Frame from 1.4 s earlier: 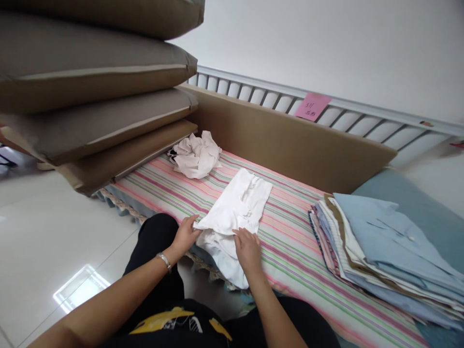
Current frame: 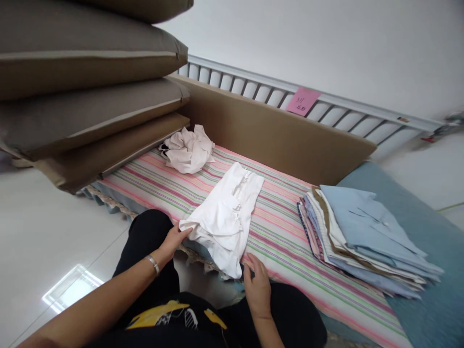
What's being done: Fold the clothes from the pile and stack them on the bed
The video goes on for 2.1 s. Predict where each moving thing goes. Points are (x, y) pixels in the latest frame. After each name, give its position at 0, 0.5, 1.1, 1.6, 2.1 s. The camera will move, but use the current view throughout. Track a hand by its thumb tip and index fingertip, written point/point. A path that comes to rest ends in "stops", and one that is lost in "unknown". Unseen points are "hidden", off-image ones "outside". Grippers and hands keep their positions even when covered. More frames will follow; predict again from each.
left hand: (193, 227)/(191, 224) (197, 227)/(196, 224) (200, 236)/(199, 234) (199, 234)/(197, 236) (196, 226)/(196, 228)
right hand: (247, 265)/(247, 255) (238, 264)/(236, 262) (241, 252)/(236, 252) (240, 247)/(236, 245) (240, 252)/(235, 250)

